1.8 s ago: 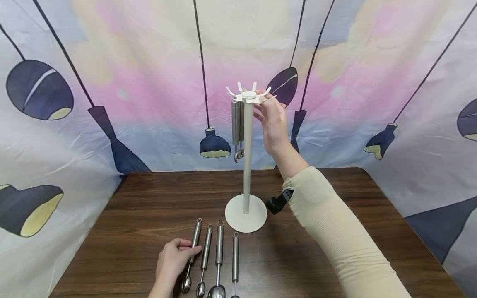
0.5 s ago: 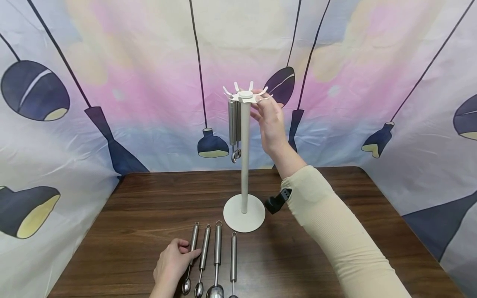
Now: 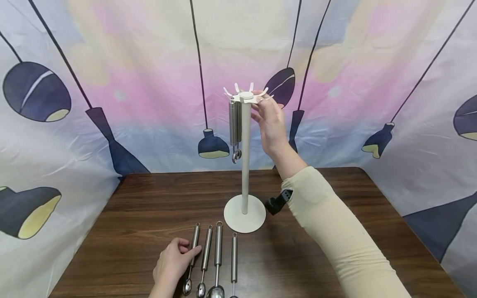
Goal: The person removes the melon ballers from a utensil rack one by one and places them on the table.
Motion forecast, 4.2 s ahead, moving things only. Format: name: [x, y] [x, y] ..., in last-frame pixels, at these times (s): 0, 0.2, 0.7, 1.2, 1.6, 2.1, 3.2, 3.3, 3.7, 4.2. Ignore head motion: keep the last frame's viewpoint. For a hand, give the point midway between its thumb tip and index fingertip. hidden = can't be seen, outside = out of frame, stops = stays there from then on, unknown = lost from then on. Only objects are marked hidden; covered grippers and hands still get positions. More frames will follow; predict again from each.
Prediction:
left hand: [188, 247] [186, 238] [193, 195] [210, 167] [219, 149] [233, 141] [235, 139] [235, 139] [233, 136] [226, 140]
right hand: [249, 97] [250, 97] [249, 95] [251, 94] [248, 93] [247, 93] [259, 87] [258, 88] [255, 86] [250, 86]

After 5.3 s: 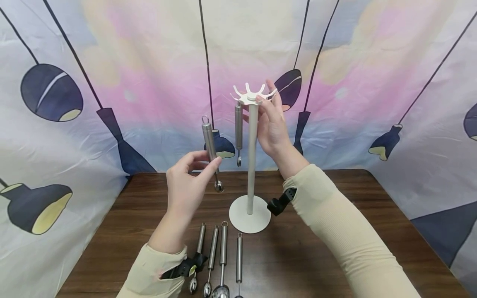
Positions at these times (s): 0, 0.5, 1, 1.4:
steel melon baller: [212, 154] [197, 158] [186, 166] [183, 178]
left hand: [210, 158] [196, 160] [184, 167] [180, 179]
right hand: [256, 88] [251, 94] stops

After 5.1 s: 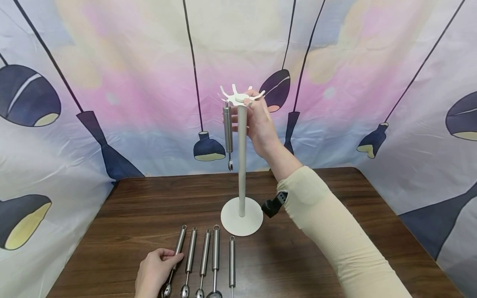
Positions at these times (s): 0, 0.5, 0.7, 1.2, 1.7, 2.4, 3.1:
left hand: [173, 256] [173, 257] [173, 257] [172, 255] [171, 250] [178, 211] [192, 177]

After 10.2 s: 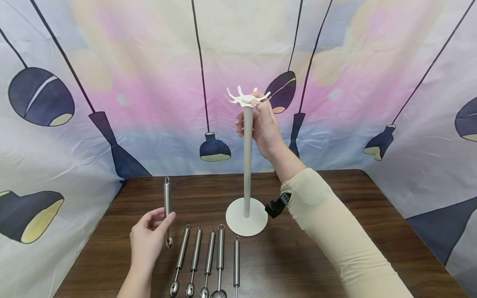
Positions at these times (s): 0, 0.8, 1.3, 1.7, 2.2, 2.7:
steel melon baller: [168, 213] [166, 236] [167, 246] [168, 254] [171, 256] [171, 258]
left hand: [162, 212] [160, 235] [162, 243] [163, 250] [166, 253] [166, 256]

